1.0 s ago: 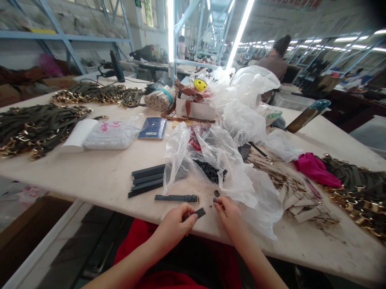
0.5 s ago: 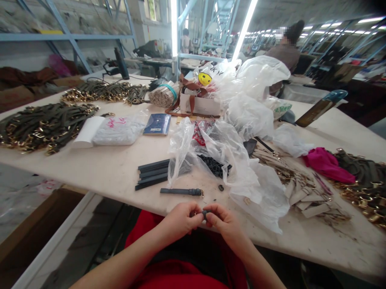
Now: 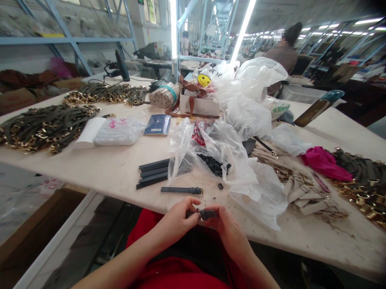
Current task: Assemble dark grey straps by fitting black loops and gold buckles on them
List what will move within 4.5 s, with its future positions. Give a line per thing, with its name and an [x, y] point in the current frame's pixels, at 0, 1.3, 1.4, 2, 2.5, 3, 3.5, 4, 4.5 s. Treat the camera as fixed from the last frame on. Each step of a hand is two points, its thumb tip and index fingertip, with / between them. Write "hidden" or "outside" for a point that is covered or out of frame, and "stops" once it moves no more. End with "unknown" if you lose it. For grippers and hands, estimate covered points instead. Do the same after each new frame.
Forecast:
dark grey strap: [199, 214] [204, 223] [205, 224] [202, 238] [201, 229] [201, 228] [185, 237] [182, 233] [177, 238]
small black loop: hidden hidden hidden hidden hidden hidden [207, 226] [205, 225] [199, 226]
gold buckle: [200, 214] [217, 220] [218, 223] [216, 233] [216, 232] [216, 230] [222, 222] [222, 223] [215, 224]
left hand: [198, 215]/[201, 205] [207, 226]/[207, 222] [208, 228]/[206, 224] [205, 244]/[208, 236] [202, 233]/[199, 246] [202, 233]/[197, 246] [206, 229]/[207, 239] [205, 227]/[202, 238] [202, 226]/[201, 241]
right hand: [215, 208]/[206, 212] [208, 218]/[207, 220] [208, 221]/[207, 224] [207, 233]/[205, 238] [207, 227]/[201, 224] [208, 225]/[202, 221] [214, 218]/[207, 217] [211, 218]/[204, 216] [206, 219]/[199, 217]

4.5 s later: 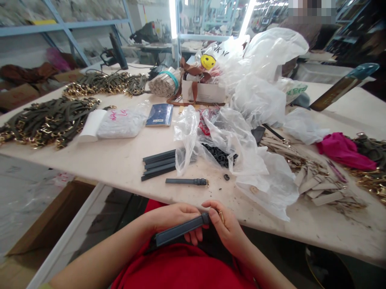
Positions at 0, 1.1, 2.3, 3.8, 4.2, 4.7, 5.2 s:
dark grey strap: [183, 229] [202, 222] [191, 181] [182, 184] stops
dark grey strap: hidden hidden hidden [183, 215] [201, 194] [203, 203] [204, 195]
small black loop: [226, 177] [226, 177] [226, 177] [225, 176] [213, 185] [208, 200] hidden
gold buckle: [221, 216] [218, 225] hidden hidden hidden [207, 188] hidden
left hand: [207, 218]/[207, 232] [205, 231]/[196, 248] [177, 176]/[178, 172] [201, 196]/[202, 194] [205, 192]/[203, 195] [204, 208]/[207, 208] [207, 198]/[204, 206]
right hand: [212, 211]/[204, 208] [208, 223]/[199, 217] [197, 185]/[199, 174] [227, 177]/[224, 177] [217, 182]/[212, 180] [211, 198]/[208, 195] [249, 189]/[244, 189]

